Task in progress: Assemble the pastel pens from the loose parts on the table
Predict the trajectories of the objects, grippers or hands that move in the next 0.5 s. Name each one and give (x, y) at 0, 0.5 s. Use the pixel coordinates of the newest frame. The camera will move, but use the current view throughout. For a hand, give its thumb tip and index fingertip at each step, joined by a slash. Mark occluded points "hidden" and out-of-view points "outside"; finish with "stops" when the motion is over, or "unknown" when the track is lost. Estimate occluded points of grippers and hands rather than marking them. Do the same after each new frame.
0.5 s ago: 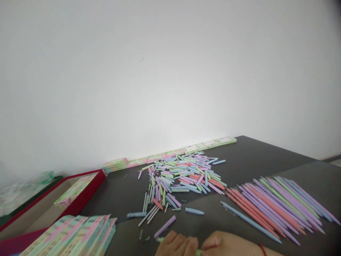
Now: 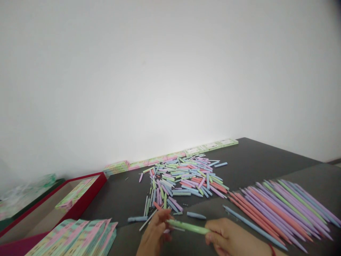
pastel green pen: (190, 228) (178, 249)
left hand: (166, 221)/(171, 213) (159, 218)/(165, 243)
right hand: (206, 238)/(211, 250) outside

